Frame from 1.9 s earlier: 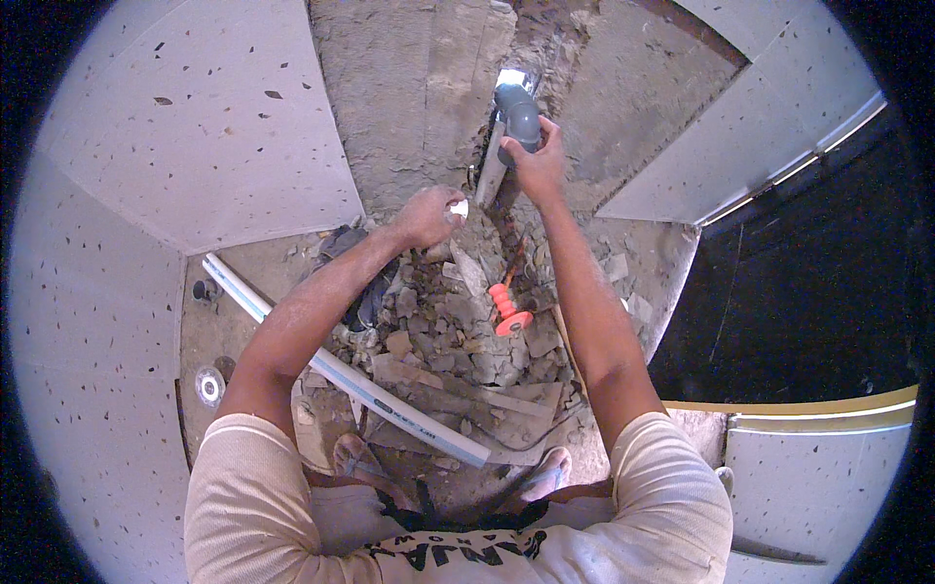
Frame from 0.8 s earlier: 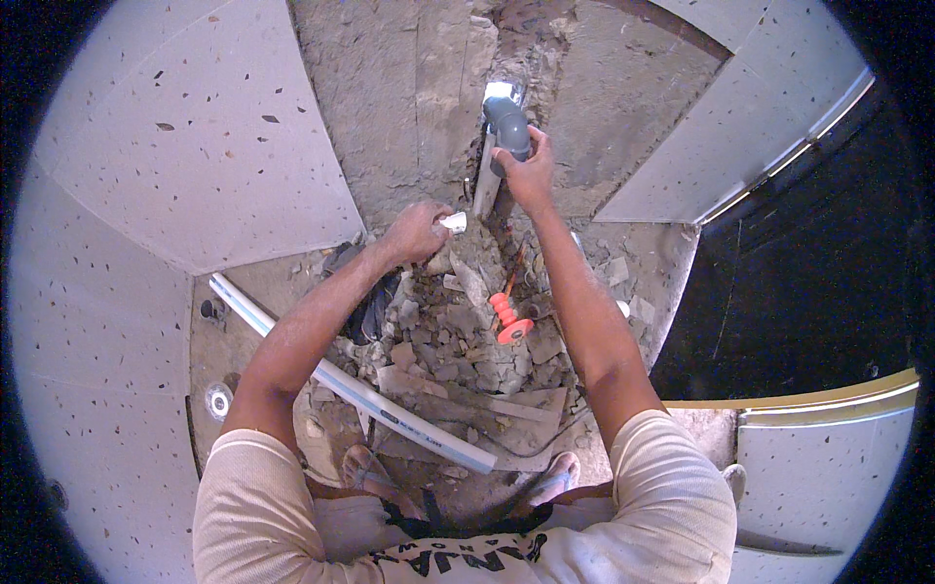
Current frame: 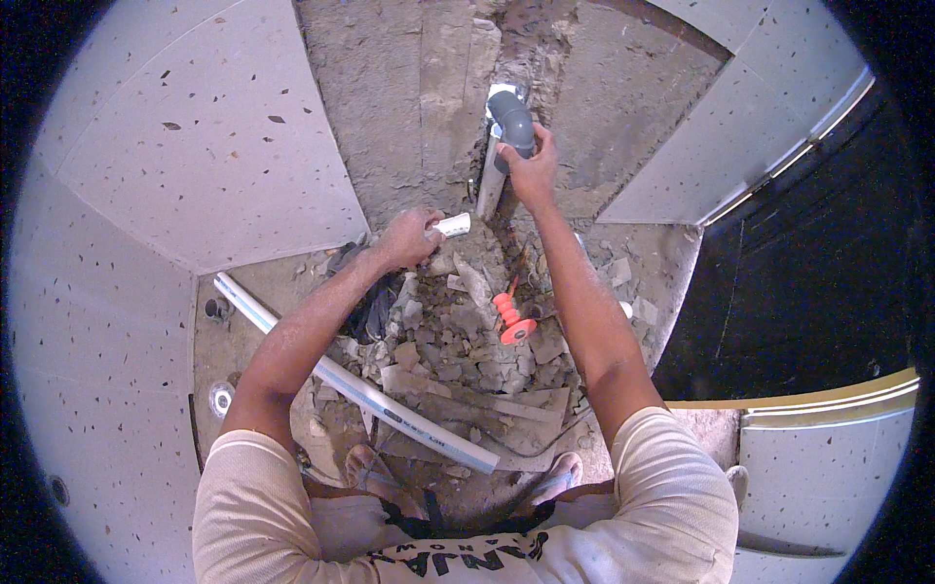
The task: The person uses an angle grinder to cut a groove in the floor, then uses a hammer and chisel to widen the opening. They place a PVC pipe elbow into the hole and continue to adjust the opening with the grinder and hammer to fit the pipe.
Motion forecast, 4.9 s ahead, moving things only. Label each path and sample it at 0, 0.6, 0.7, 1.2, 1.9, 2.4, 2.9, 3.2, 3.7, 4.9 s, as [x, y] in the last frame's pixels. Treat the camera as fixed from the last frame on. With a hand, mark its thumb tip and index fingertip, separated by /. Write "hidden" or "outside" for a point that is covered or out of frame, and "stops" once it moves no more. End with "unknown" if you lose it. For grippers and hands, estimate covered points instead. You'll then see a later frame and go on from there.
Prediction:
grey PVC elbow: [514, 121] [512, 122] [512, 122] [513, 123] [513, 123] [511, 122] [513, 122] [514, 122] [511, 123] [498, 336]
left hand: [439, 238]/[440, 222] [438, 237]/[437, 224] [434, 239]/[436, 224] [436, 240]/[433, 225] [434, 241]/[433, 225] [440, 239]/[439, 223] [436, 240]/[436, 224] [436, 241]/[434, 226] [430, 243]/[431, 229] [288, 380]/[282, 378]
right hand: [499, 147]/[533, 126] [496, 147]/[528, 128] [497, 148]/[530, 129] [497, 147]/[531, 128] [499, 150]/[531, 128] [499, 148]/[531, 127] [499, 148]/[533, 128] [499, 149]/[531, 128] [500, 148]/[533, 127] [522, 358]/[509, 327]

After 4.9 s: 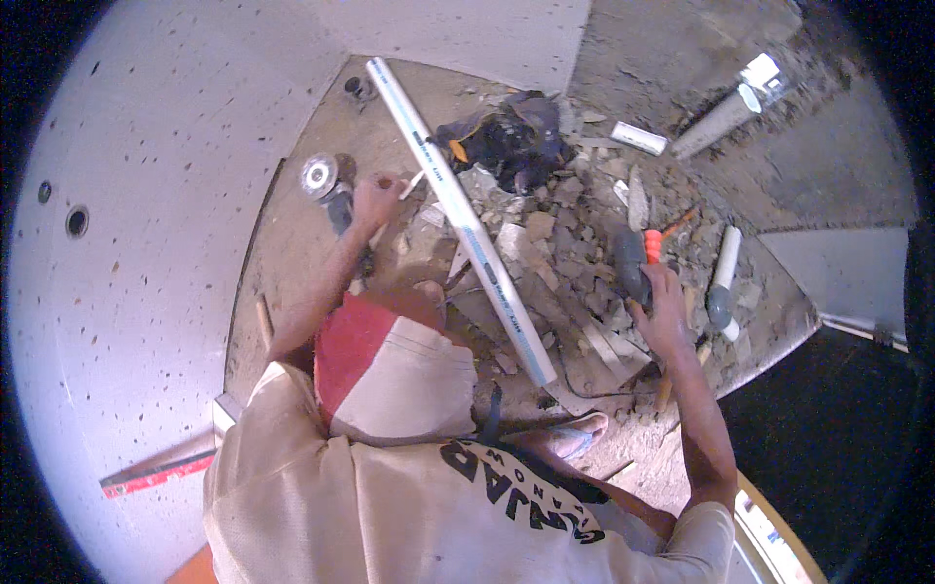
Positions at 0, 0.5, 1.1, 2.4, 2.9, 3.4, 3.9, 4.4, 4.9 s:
grey PVC elbow: [631, 267] [615, 276] [618, 285] stops
angle grinder: [340, 212] [340, 212] [336, 199] [517, 169] [511, 163] [568, 169] stops
chisel with orange grip: [652, 244] [652, 244] [652, 244] [651, 243] [743, 215] [774, 198] [764, 158] [782, 150] [778, 142]
left hand: [403, 183]/[395, 178] [350, 219]/[332, 217] [351, 240]/[341, 237] [492, 207]/[483, 199] [481, 200]/[463, 183] [582, 154]/[581, 117] [733, 124]/[734, 104] [735, 125]/[736, 104] [727, 126]/[736, 99]
right hand: [638, 303]/[649, 267] [612, 315]/[622, 290] [609, 264]/[621, 249] [631, 259]/[648, 258] [749, 239]/[748, 220] [778, 226]/[778, 205] [766, 179]/[767, 166] [814, 165]/[807, 166] [818, 155]/[813, 159]

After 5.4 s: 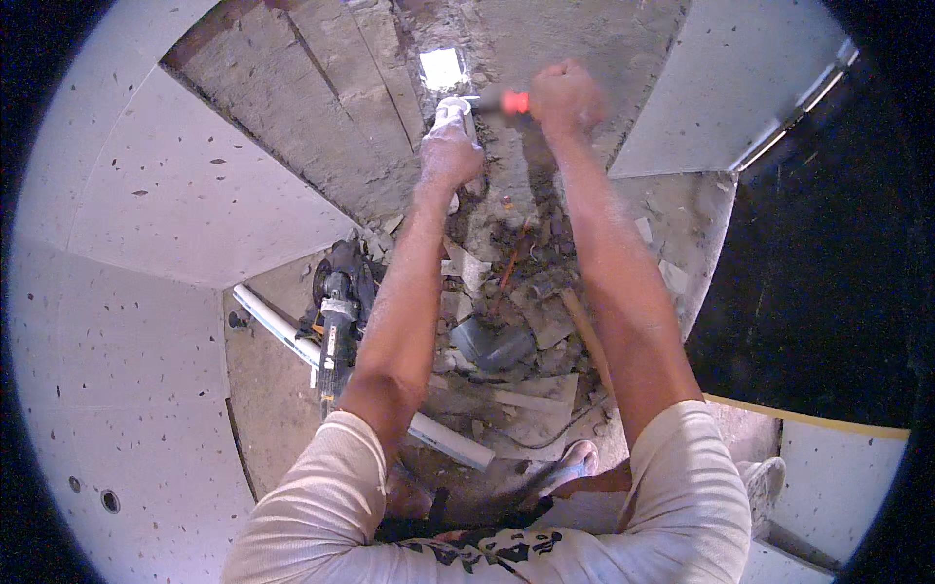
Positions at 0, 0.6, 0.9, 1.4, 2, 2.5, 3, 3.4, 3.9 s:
chisel with orange grip: [516, 102] [511, 102] [509, 119] [510, 184] [475, 115] [449, 109] [455, 104] [449, 97] [466, 107]
left hand: [468, 142]/[458, 112] [471, 137]/[457, 110] [470, 138]/[459, 105] [410, 181]/[409, 157] [392, 465]/[390, 423] [403, 418]/[398, 380] [395, 433]/[390, 395] [401, 439]/[400, 404] [411, 456]/[410, 416]
right hand: [553, 67]/[560, 74] [545, 74]/[551, 82] [510, 123]/[524, 126] [518, 201]/[511, 197] [467, 120]/[468, 120] [441, 123]/[453, 108] [445, 111]/[458, 97] [441, 104]/[457, 95] [460, 112]/[470, 105]

